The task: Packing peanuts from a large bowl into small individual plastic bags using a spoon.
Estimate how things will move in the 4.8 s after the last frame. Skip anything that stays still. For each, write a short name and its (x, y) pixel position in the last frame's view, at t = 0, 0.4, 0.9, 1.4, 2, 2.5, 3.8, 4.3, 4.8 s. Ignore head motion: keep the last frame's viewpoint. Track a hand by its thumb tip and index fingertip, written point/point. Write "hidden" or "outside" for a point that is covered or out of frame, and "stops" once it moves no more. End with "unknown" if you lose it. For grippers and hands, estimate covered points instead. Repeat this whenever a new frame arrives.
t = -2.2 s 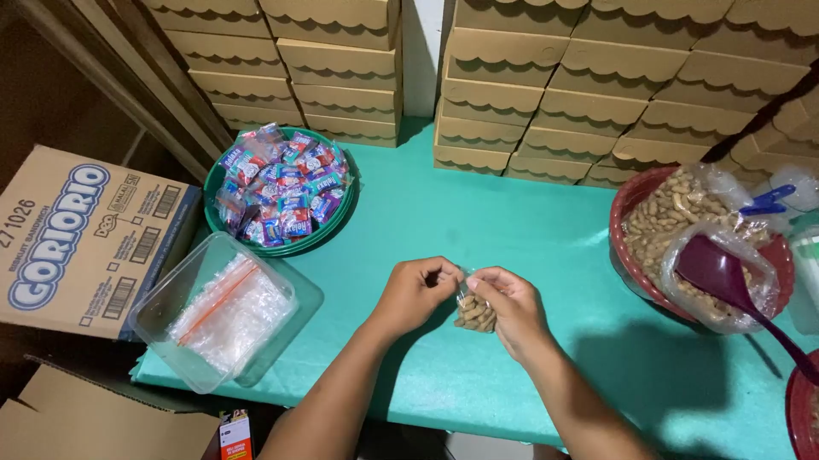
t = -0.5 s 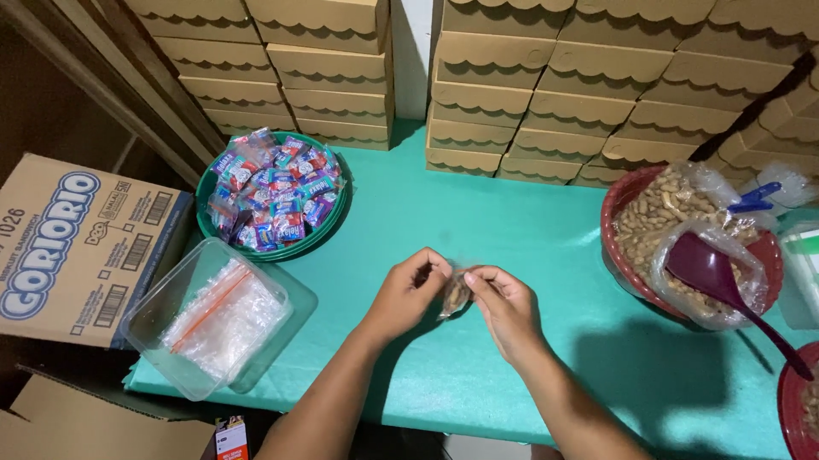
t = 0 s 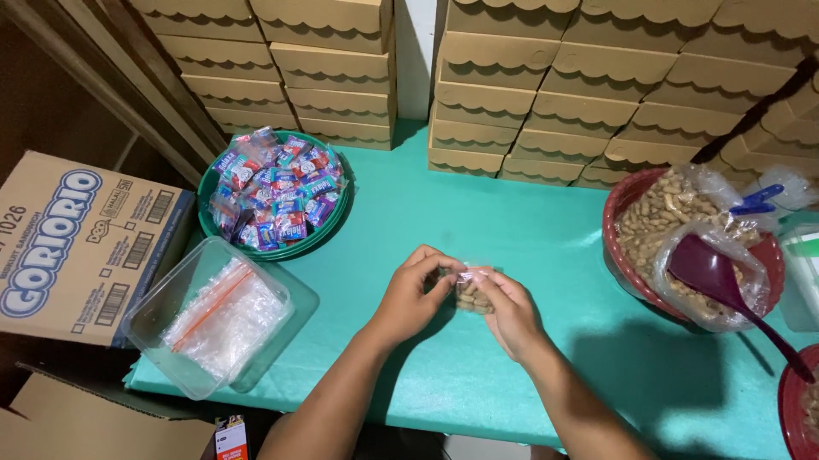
small zip bag filled with peanuts: (473, 290) (475, 295) (468, 304) (462, 306) (464, 300) (464, 289) (469, 258) (468, 267) (464, 277)
left hand: (452, 279)/(462, 270) (452, 280)/(453, 282) (453, 293)/(460, 292) (460, 283)/(464, 285) (456, 286)/(455, 286) (440, 273)/(446, 276) (461, 276)/(460, 275) (462, 271)/(466, 274) (472, 272)/(472, 277)
right hand: (476, 276)/(466, 275) (483, 272)/(473, 267) (472, 275)/(464, 274) (467, 281)/(462, 278) (475, 276)/(469, 274) (489, 270)/(487, 268) (469, 279)/(474, 255) stops

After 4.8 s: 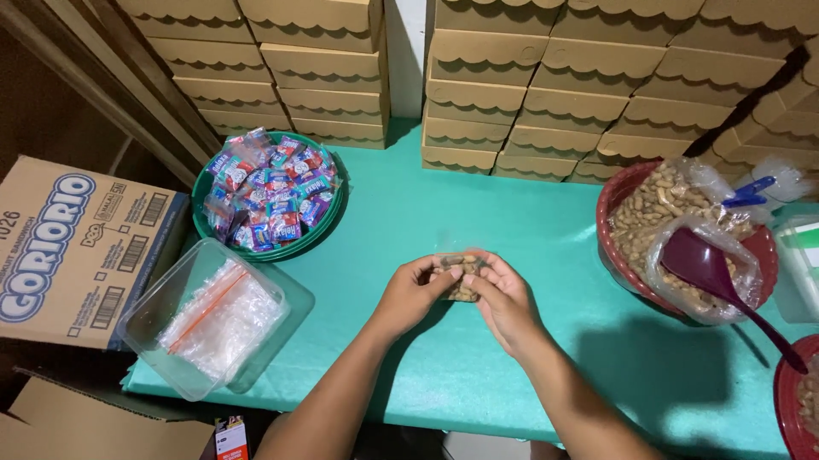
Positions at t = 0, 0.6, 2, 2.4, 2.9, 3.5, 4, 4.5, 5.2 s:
small zip bag filled with peanuts: (458, 275) (455, 275) (459, 257) (465, 266) (468, 264) (462, 270) (461, 263) (453, 262) (451, 268)
left hand: (466, 269)/(466, 275) (450, 266)/(449, 281) (458, 280)/(454, 253) (458, 282)/(455, 253) (459, 278)/(461, 262) (454, 280)/(456, 269) (456, 271)/(454, 260) (446, 266)/(446, 277) (456, 268)/(459, 252)

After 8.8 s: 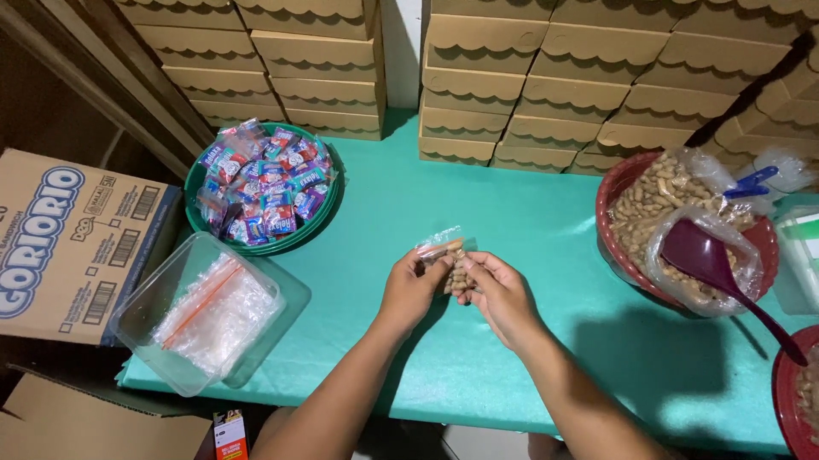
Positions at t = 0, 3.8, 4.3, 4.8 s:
small zip bag filled with peanuts: (452, 258) outside outside hidden
right hand: (465, 262)/(456, 258) outside (812, 407)/outside outside

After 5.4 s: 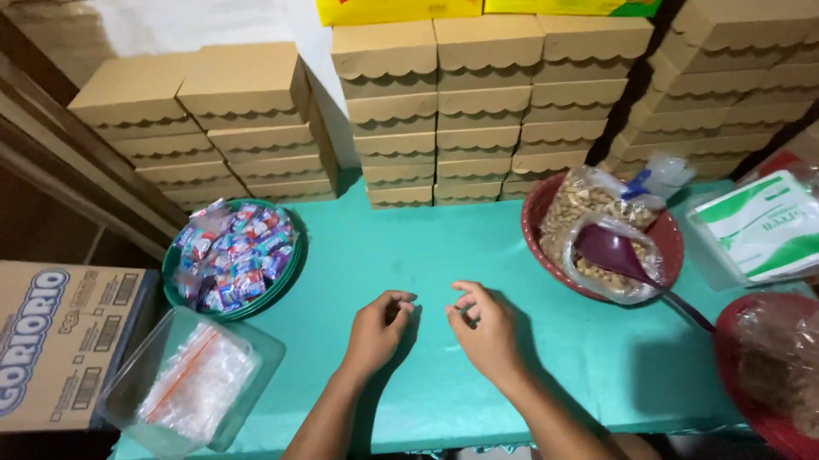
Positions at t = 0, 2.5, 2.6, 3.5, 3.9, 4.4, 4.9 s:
small empty clear zip bag: hidden (145, 389) (129, 388) (445, 327) (435, 335) (434, 326) (432, 332)
left hand: (406, 309)/(414, 301) (131, 411)/(127, 407) (116, 401)/(119, 392) (421, 314)/(425, 312) stops

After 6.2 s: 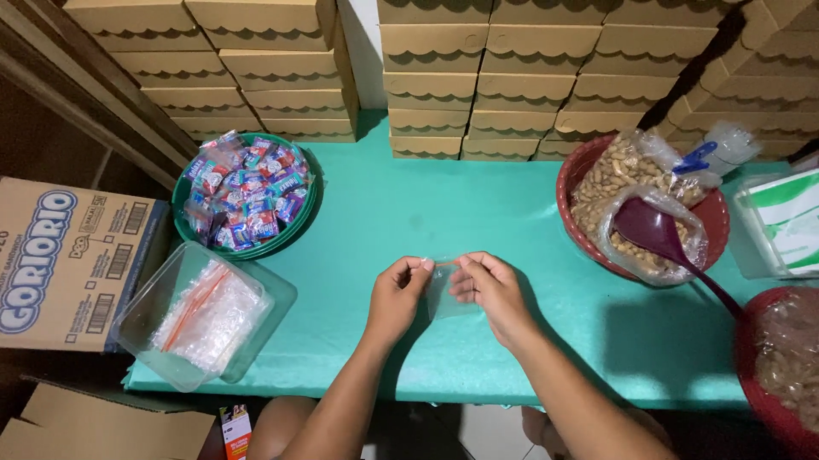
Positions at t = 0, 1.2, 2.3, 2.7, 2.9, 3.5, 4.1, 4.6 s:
small empty clear zip bag: (450, 287) (443, 280) (444, 267) (444, 259) (449, 261) (438, 270) (444, 280) (443, 290)
left hand: (430, 266)/(436, 275) (440, 279)/(446, 278) (430, 279)/(428, 282) (443, 282)/(441, 289) (453, 288)/(452, 290) (418, 261)/(418, 260) (456, 304)/(447, 251) (450, 299)/(454, 268)
right hand: (465, 260)/(453, 264) (453, 271)/(448, 274) (458, 277)/(457, 271) (458, 274)/(442, 271) (452, 279)/(447, 274) (448, 279)/(444, 273) (448, 284)/(447, 274) (442, 294)/(445, 285)

